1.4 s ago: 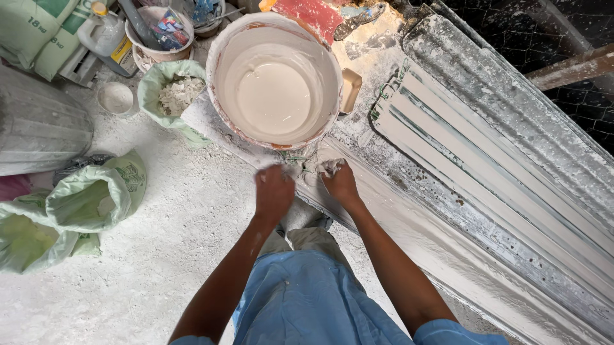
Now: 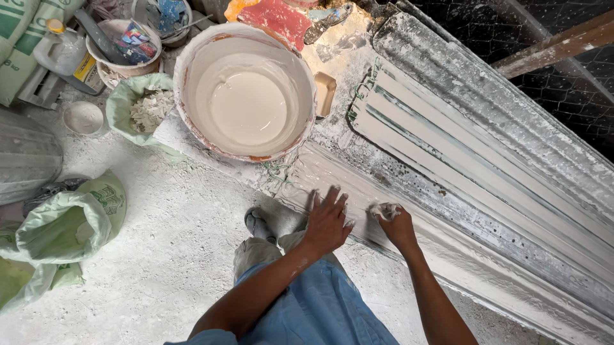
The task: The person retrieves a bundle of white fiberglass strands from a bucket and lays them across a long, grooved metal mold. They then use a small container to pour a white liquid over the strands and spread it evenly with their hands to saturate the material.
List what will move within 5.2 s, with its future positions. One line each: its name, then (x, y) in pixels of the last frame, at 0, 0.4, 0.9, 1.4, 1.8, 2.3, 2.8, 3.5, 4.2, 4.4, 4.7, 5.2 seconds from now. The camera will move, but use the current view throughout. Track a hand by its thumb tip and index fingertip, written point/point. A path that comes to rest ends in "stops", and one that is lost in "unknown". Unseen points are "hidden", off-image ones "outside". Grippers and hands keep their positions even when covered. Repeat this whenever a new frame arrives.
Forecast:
clump of plaster-soaked white fiberglass strands: (385, 210) (319, 158) (308, 151) (297, 159) hidden hidden hidden hidden hidden hidden hidden hidden
left hand: (349, 221)/(339, 201) (303, 191)/(294, 179) (310, 187)/(301, 168) (289, 180)/(282, 166) (305, 184)/(296, 177) (299, 190)/(289, 183) (325, 205)/(313, 199) (292, 208)/(284, 205) (299, 195)/(292, 189) (298, 193)/(291, 185) (311, 196)/(301, 186) (302, 195)/(295, 185)
right hand: (375, 214)/(380, 206) (315, 167)/(316, 160) (311, 156)/(316, 153) (293, 176)/(305, 165) (325, 189)/(338, 185) (311, 206)/(316, 190) (347, 218)/(352, 198) (356, 221)/(357, 200) (324, 208)/(328, 202) (323, 208)/(323, 197) (335, 215)/(336, 196) (350, 218)/(348, 203)

